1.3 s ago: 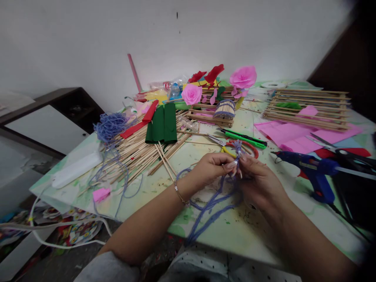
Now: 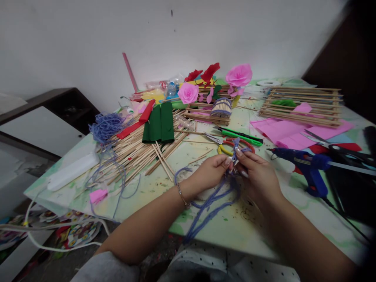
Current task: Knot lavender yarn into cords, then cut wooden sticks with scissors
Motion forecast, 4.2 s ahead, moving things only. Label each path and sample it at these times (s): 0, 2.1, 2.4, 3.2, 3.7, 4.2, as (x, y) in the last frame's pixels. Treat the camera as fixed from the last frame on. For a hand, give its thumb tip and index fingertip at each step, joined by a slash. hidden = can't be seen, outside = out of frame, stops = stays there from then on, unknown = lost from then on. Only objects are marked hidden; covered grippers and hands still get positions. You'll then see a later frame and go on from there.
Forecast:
lavender yarn cord: (214, 197) (227, 200) (227, 197) (227, 191) (226, 192) (224, 193)
right hand: (233, 150)/(238, 159) (275, 140)/(285, 142) (255, 145)/(261, 150) (240, 154)/(242, 158) (237, 153)/(238, 152) (236, 150)/(233, 151)

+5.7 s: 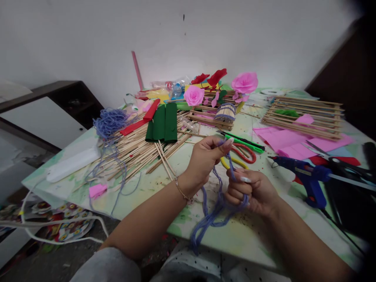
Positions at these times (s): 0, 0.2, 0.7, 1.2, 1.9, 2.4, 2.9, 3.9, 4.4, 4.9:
lavender yarn cord: (220, 197) (219, 197) (214, 196) (212, 197) (216, 198) (216, 199) (216, 199) (223, 199) stops
left hand: (236, 139)/(223, 150) (235, 140)/(224, 150) (235, 141)/(228, 149) (234, 138)/(227, 151) (252, 158)/(235, 144) (244, 146)/(233, 142) (241, 143)/(233, 143) (246, 159)/(239, 143) (242, 161)/(246, 147) (238, 161)/(240, 159)
right hand: (234, 171)/(244, 182) (233, 168)/(238, 177) (234, 163)/(238, 176) (232, 166)/(234, 179) (239, 160)/(237, 153) (243, 161)/(242, 150) (243, 171)/(250, 167) (253, 161)/(263, 156) (248, 162)/(263, 152) (248, 162)/(247, 144)

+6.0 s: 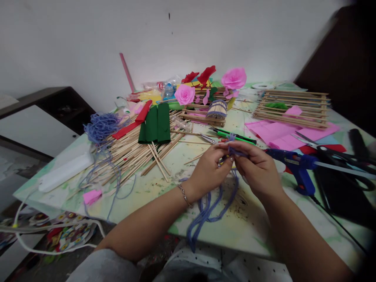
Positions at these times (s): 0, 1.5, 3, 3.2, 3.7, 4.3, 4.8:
left hand: (234, 158)/(238, 155) (229, 148)/(223, 151) (228, 146)/(224, 158) (225, 140)/(221, 152) (231, 152)/(226, 156) (225, 140)/(226, 151) (223, 139)/(220, 144)
right hand: (235, 156)/(231, 144) (241, 159)/(240, 154) (234, 151)/(234, 153) (234, 150)/(233, 154) (238, 154)/(232, 153) (236, 161)/(225, 162) (226, 160)/(223, 161)

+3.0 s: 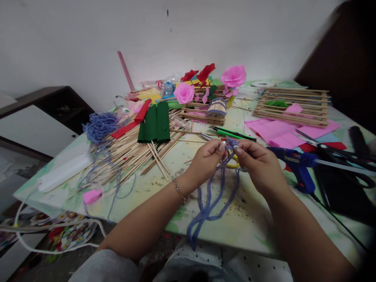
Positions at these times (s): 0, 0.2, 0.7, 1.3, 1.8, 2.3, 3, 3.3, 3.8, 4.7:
left hand: (228, 144)/(224, 156) (225, 138)/(221, 150) (231, 150)/(226, 155) (225, 138)/(226, 149) (223, 137)/(220, 142) (222, 136)/(222, 139) (231, 147)/(218, 141) (222, 152)/(231, 155) (233, 153)/(234, 152) (231, 149)/(231, 148)
right hand: (234, 149)/(234, 151) (234, 148)/(233, 152) (238, 152)/(232, 151) (236, 160)/(225, 160) (226, 159)/(223, 160) (226, 156)/(229, 167) (236, 147)/(235, 158) (240, 145)/(237, 156) (234, 150)/(229, 158) (239, 146)/(233, 154)

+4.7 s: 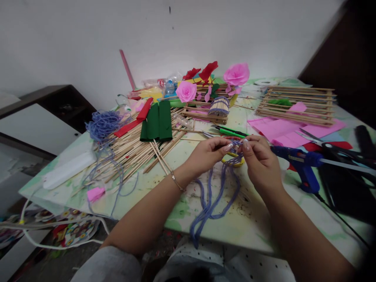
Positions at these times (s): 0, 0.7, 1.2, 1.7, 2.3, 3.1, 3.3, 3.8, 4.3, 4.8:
lavender yarn cord: (222, 190) (222, 191) (222, 191) (223, 192) (222, 189) (210, 192) (209, 192) (210, 194) (216, 190) (218, 191)
left hand: (235, 148)/(234, 147) (230, 139)/(229, 138) (236, 147)/(234, 151) (232, 152)/(233, 153) (234, 142)/(237, 145) (222, 133)/(222, 140) (223, 133)/(226, 140) (223, 130)/(230, 141) (240, 144)/(248, 153) (238, 145)/(243, 151)
right hand: (243, 145)/(237, 152) (244, 148)/(246, 147) (236, 152)/(231, 151) (230, 153)/(229, 148) (229, 153)/(234, 159) (223, 162)/(224, 171) (229, 160)/(231, 169) (235, 167)/(242, 176) (243, 156)/(250, 167) (242, 158)/(247, 169)

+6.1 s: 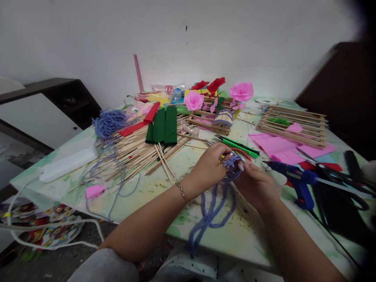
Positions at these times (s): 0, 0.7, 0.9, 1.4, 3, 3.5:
lavender yarn cord: (216, 197) (222, 201) (222, 200) (223, 201) hidden (142, 117)
left hand: (232, 158)/(234, 159) (230, 141)/(233, 148) (240, 149)/(238, 160) (257, 175)/(243, 182) unknown
right hand: (240, 162)/(234, 160) (235, 162)/(232, 168) (234, 158)/(230, 158) (254, 154)/(246, 155) (221, 171)/(220, 165) (219, 175)/(218, 168)

